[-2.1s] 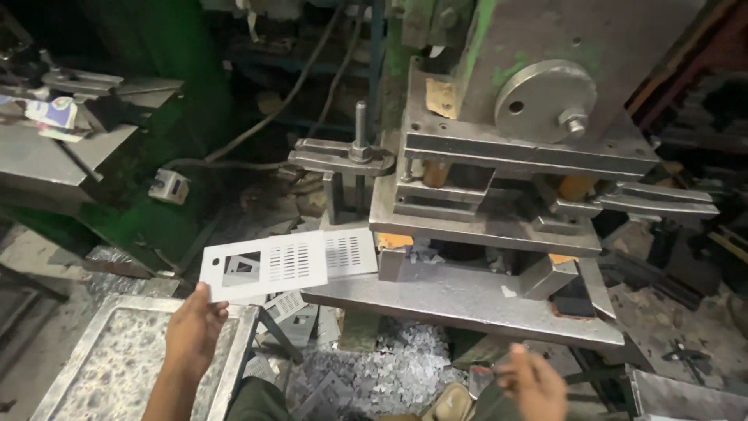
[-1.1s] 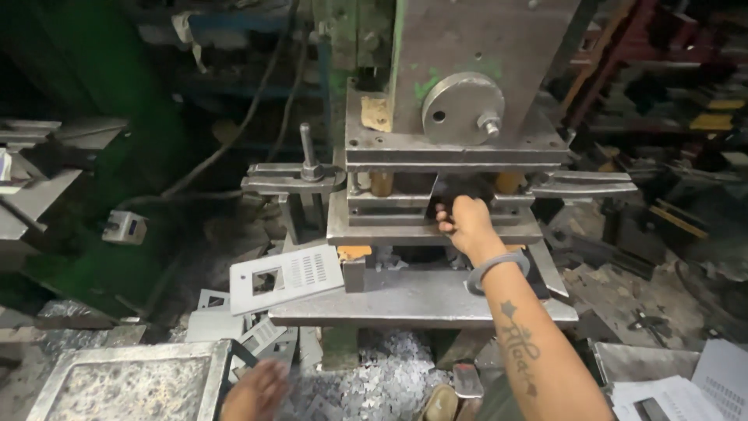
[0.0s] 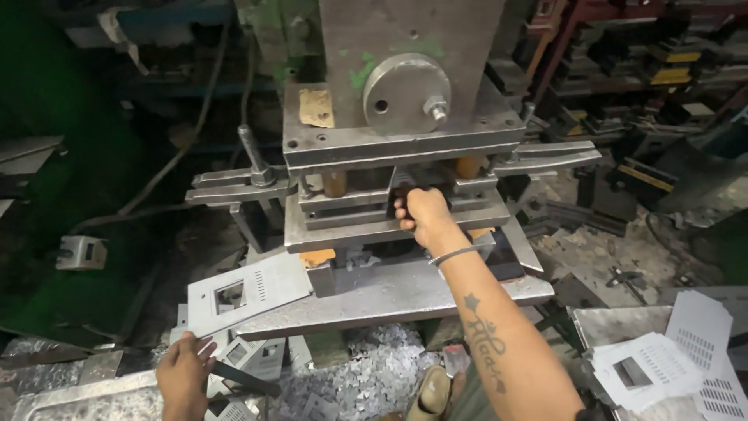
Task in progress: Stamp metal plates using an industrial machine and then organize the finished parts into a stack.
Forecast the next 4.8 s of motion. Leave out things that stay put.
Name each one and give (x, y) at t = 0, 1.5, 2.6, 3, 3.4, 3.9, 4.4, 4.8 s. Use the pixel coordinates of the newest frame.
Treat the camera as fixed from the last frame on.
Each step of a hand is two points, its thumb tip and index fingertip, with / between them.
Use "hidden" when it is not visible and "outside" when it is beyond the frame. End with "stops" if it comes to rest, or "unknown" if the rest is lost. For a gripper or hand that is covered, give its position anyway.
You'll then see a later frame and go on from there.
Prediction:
slotted metal plate: (418, 182) (415, 294) (410, 293) (410, 293) (410, 293) hidden hidden hidden
slotted metal plate: (250, 292) (339, 276) (430, 182) (430, 183) (426, 186) (413, 280) (408, 298) (408, 298)
slotted metal plate: hidden (257, 294) (257, 294) (257, 294) (257, 294) (257, 294) (250, 291) (221, 318)
left hand: (187, 335)/(199, 336) (257, 316)/(272, 310) (231, 391)/(244, 390) (259, 375)/(274, 375) (236, 392)/(246, 391) (179, 352)/(196, 352) (188, 325)/(198, 330) (161, 354)/(170, 355)
right hand: (407, 196)/(401, 195) (421, 317)/(412, 329) (412, 199)/(406, 198) (411, 198)/(408, 198) (415, 195)/(408, 189) (437, 297)/(432, 300) (512, 278)/(516, 269) (521, 277)/(524, 247)

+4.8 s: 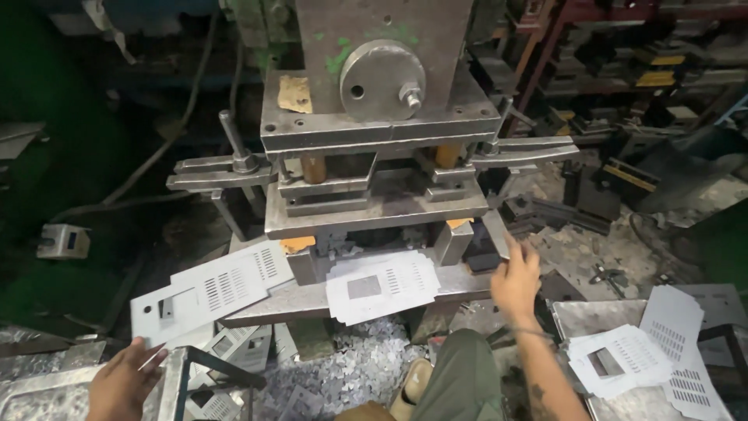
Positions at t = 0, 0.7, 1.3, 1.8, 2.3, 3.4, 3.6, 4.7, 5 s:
slotted metal plate: (199, 304) (181, 317) (386, 222) (416, 173) (416, 169) (410, 165) (408, 165) (398, 242) (386, 284)
slotted metal plate: (248, 265) (248, 265) (248, 265) (248, 265) (248, 265) (248, 265) (248, 265) (200, 321) (201, 328)
left hand: (141, 340)/(150, 342) (117, 367)/(127, 367) (326, 256)/(335, 256) (318, 275)/(333, 268) (205, 397)/(218, 391) (180, 340)/(207, 336) (163, 316)/(186, 320) (139, 364)/(149, 362) (133, 373)/(145, 366)
right hand: (503, 266)/(506, 236) (497, 287)/(500, 265) (393, 246)/(383, 251) (398, 180)/(389, 180) (398, 185)/(396, 181) (397, 184)/(392, 185) (394, 182)/(391, 184) (421, 266)/(415, 275) (429, 305)/(422, 318)

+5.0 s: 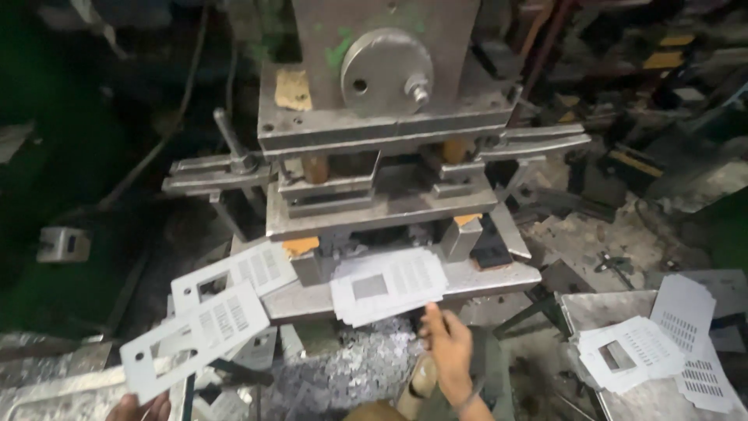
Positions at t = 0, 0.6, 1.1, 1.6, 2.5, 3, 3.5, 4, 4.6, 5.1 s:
slotted metal plate: (195, 339) (202, 325) (373, 206) (398, 198) (406, 171) (405, 169) (403, 174) (396, 267) (386, 291) (386, 291)
slotted metal plate: (234, 275) (234, 275) (234, 275) (234, 275) (234, 275) (234, 288) (210, 310) (177, 333) (390, 219) (408, 163)
left hand: (129, 385)/(141, 377) (135, 381)/(147, 376) (311, 242)/(327, 244) (326, 234)/(346, 233) (207, 378)/(222, 376) (182, 327)/(192, 332) (159, 364)/(169, 363) (130, 398)/(138, 390) (319, 246)/(334, 241) (304, 348)/(315, 341)
right hand: (428, 306)/(421, 320) (469, 267)/(490, 254) (394, 240)/(382, 238) (399, 195)/(392, 203) (397, 190)/(395, 185) (394, 189)/(393, 184) (397, 181)/(393, 179) (423, 286)/(417, 292) (401, 246)/(388, 249) (396, 183)/(386, 188)

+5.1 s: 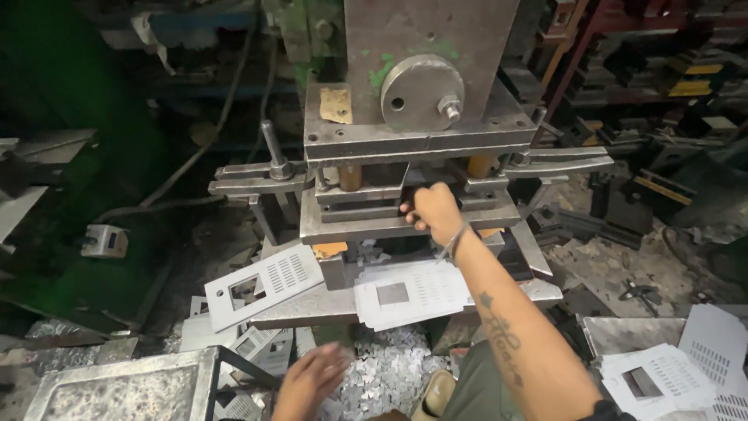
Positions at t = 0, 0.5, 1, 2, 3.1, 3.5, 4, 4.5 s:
slotted metal plate: (432, 179) (432, 183) (432, 186) (416, 297) stops
slotted metal plate: (264, 287) (264, 287) (259, 286) (314, 282) (441, 183) (437, 184) (437, 187) (424, 248)
slotted metal plate: hidden hidden hidden (265, 294) (265, 294) (275, 288) (262, 297) (225, 321)
left hand: (322, 353)/(333, 347) (192, 354)/(212, 361) (203, 329)/(214, 337) (235, 330)/(248, 325) (249, 369)/(259, 368) (218, 318)/(227, 328) (203, 337)/(213, 340) (159, 376)/(167, 378)
right hand: (419, 198)/(410, 202) (421, 201)/(413, 198) (423, 203)/(414, 197) (437, 321)/(428, 336) (427, 203)/(421, 197) (423, 201)/(417, 199) (427, 200)/(419, 195) (450, 271)/(444, 275)

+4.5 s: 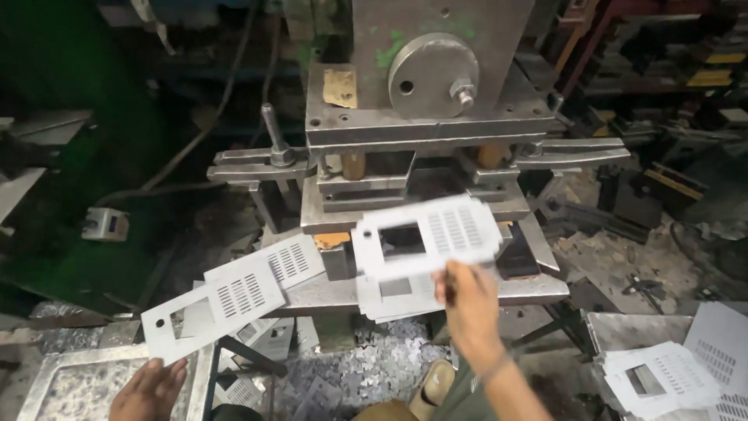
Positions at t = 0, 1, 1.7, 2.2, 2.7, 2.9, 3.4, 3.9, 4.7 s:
slotted metal plate: (425, 237) (416, 291) (416, 291) (416, 291) (416, 291) (416, 291) (416, 291) (416, 291) hidden
slotted metal plate: (214, 311) (467, 204) (447, 168) (443, 171) (444, 169) (444, 172) (443, 172) (442, 173) (416, 284)
slotted metal plate: (271, 264) (271, 264) (271, 264) (271, 264) (271, 264) (271, 264) (271, 264) (268, 280) (248, 285)
left hand: (157, 358)/(165, 360) (343, 270)/(360, 265) (284, 350)/(296, 346) (274, 373)/(283, 372) (256, 366)/(270, 365) (230, 355)/(247, 357) (191, 342)/(222, 341) (206, 317)/(218, 324) (189, 333)/(200, 335)
right hand: (452, 260)/(445, 265) (437, 203)/(420, 206) (438, 186)/(435, 178) (436, 187)/(431, 184) (428, 187)/(421, 190) (432, 191)/(426, 190) (423, 187)/(417, 189) (428, 181)/(420, 181) (416, 312)/(421, 319)

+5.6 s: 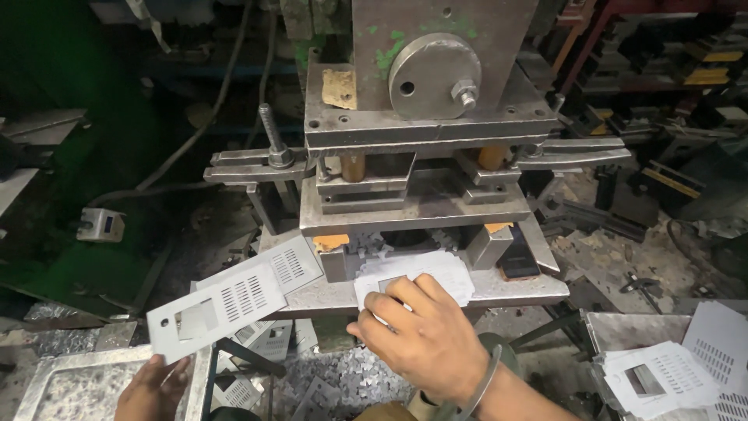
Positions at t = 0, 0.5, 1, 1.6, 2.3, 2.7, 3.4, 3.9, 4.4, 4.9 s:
slotted metal plate: (217, 310) (321, 253) (449, 174) (446, 169) (443, 174) (426, 198) (428, 290) stops
slotted metal plate: (277, 267) (277, 267) (277, 267) (277, 267) (266, 286) (240, 302) (410, 243) (449, 168) stops
left hand: (156, 358)/(166, 356) (247, 293)/(263, 291) (354, 239)/(373, 239) (260, 340)/(273, 339) (205, 321)/(217, 327) (172, 344)/(186, 344) (315, 271)/(329, 269) (343, 292)/(361, 289) (231, 365)/(245, 366) (218, 322)/(229, 328)
right hand: (357, 332)/(369, 322) (375, 307)/(367, 297) (443, 182)/(436, 182) (431, 189)/(424, 182) (427, 188)/(420, 181) (447, 204)/(442, 206) (432, 296)/(418, 298) (439, 181)/(430, 180) (435, 193)/(429, 187) (428, 186)/(425, 185)

